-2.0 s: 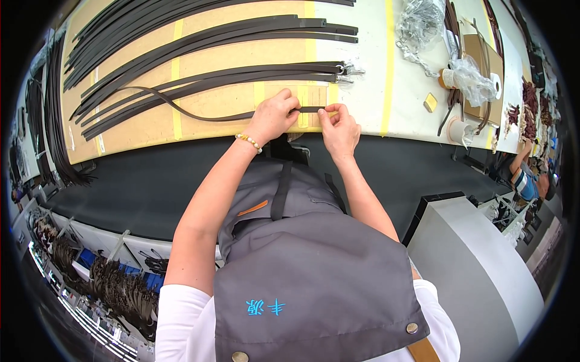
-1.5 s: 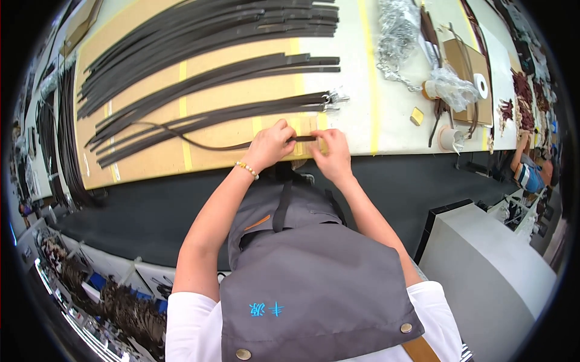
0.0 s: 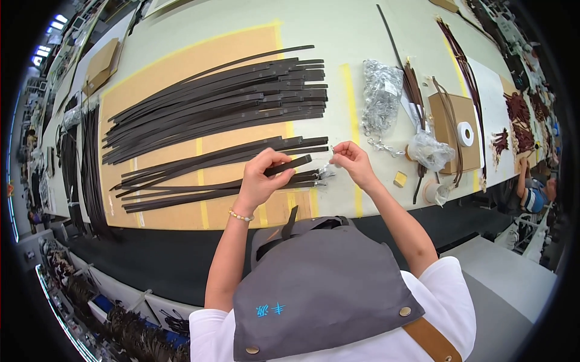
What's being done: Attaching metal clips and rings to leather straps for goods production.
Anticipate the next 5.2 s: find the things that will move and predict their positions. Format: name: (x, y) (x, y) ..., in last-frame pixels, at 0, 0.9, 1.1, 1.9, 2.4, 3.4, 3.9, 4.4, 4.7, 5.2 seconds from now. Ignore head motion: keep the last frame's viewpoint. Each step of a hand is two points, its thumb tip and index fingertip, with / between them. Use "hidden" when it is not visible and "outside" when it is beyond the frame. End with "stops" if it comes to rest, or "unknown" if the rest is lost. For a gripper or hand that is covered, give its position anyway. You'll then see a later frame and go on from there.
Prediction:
dark leather strap: (217, 186) (192, 211) (194, 212) (200, 201) (206, 204) stops
plastic-wrapped metal clip: (329, 166) (283, 212) (284, 218) (292, 204) (294, 200) (303, 204) (304, 205) stops
left hand: (292, 171)/(288, 161) (275, 218)/(274, 208) (275, 221)/(273, 212) (280, 216)/(276, 208) (283, 211)/(275, 203) (285, 214)/(280, 205) (287, 215)/(281, 207) stops
right hand: (335, 155)/(335, 152) (297, 217)/(297, 204) (299, 222)/(295, 210) (284, 210)/(285, 210) (289, 205)/(293, 208) (292, 211)/(301, 211) (292, 211)/(303, 212) (293, 214)/(303, 213) (294, 215)/(302, 214) (291, 214)/(297, 217)

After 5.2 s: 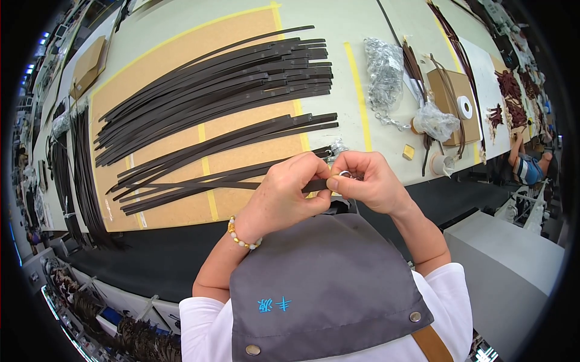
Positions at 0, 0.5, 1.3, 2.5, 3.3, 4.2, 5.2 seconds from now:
dark leather strap: (233, 185) (232, 185) (230, 183) (226, 178) (231, 176) (243, 182) (253, 175)
plastic-wrapped metal clip: (344, 174) (345, 176) (344, 176) (340, 184) (342, 162) (363, 113) (351, 126)
left hand: (325, 189)/(321, 179) (319, 196)/(325, 175) (314, 183)/(319, 176) (295, 196)/(293, 192) (307, 184)/(306, 171) (324, 167)/(325, 169) (326, 161)/(333, 167)
right hand: (329, 182)/(334, 185) (328, 183)/(329, 186) (333, 187)/(331, 187) (326, 187)/(330, 197) (329, 180)/(328, 181) (346, 117)/(345, 125) (337, 129)/(336, 136)

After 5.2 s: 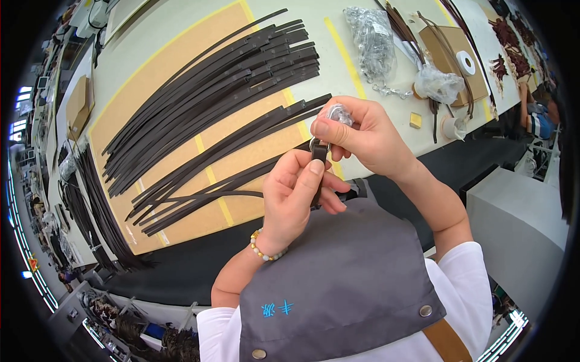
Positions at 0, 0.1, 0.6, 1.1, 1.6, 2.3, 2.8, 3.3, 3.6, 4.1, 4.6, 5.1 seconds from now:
dark leather strap: (237, 193) (238, 192) (240, 191) (239, 190) (237, 190) (239, 189) (240, 191) (240, 192) (241, 192) (241, 191) (239, 190) (232, 181)
plastic-wrapped metal clip: (333, 118) (336, 119) (340, 123) (342, 125) (343, 141) (336, 139) (344, 157) (333, 142) (334, 128) (333, 126) (329, 127) (341, 130)
left hand: (314, 161)/(325, 164) (314, 166)/(325, 164) (318, 161)/(327, 167) (316, 162)/(324, 171) (314, 162)/(318, 174) unknown
right hand: (316, 125)/(320, 132) (317, 126)/(321, 134) (321, 130)/(325, 137) (321, 139)/(326, 139) (319, 145)/(326, 136) (326, 149)/(329, 141) (337, 158)/(333, 152) (325, 153)/(320, 139) (325, 140)/(321, 124) (324, 138)/(323, 126) (322, 137)/(320, 125) (342, 131)/(342, 129)

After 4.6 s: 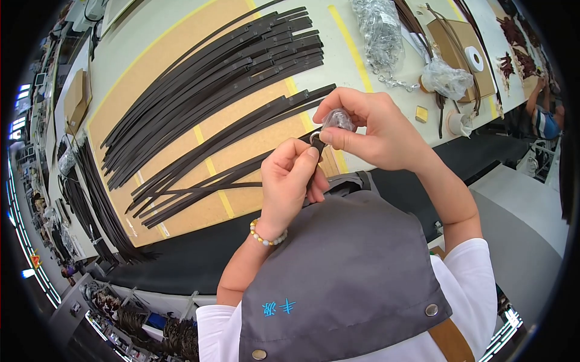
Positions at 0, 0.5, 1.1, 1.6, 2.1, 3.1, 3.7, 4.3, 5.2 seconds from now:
dark leather strap: (239, 185) (232, 172) stops
dark leather strap: (203, 148) (203, 148) (203, 148) (217, 138) (215, 140) (194, 227) (213, 212) stops
plastic-wrapped metal clip: hidden hidden hidden (383, 82) (347, 92) (330, 189) (364, 200) (347, 197) (351, 194)
left hand: (311, 147)/(317, 158) (267, 159)/(264, 154) (276, 142)/(273, 135) (287, 113)/(284, 108) (286, 106)/(281, 97) (319, 199)/(316, 184) (328, 215)/(335, 210) (326, 213)/(316, 204) (325, 214)/(317, 203)
right hand: (327, 134)/(325, 121) (346, 123)/(346, 120) (343, 101)/(343, 94) (382, 85)/(382, 79) (349, 88)/(346, 85) (358, 181)/(338, 164) (338, 219)/(335, 211) (337, 214)/(342, 207) (338, 211)/(345, 205)

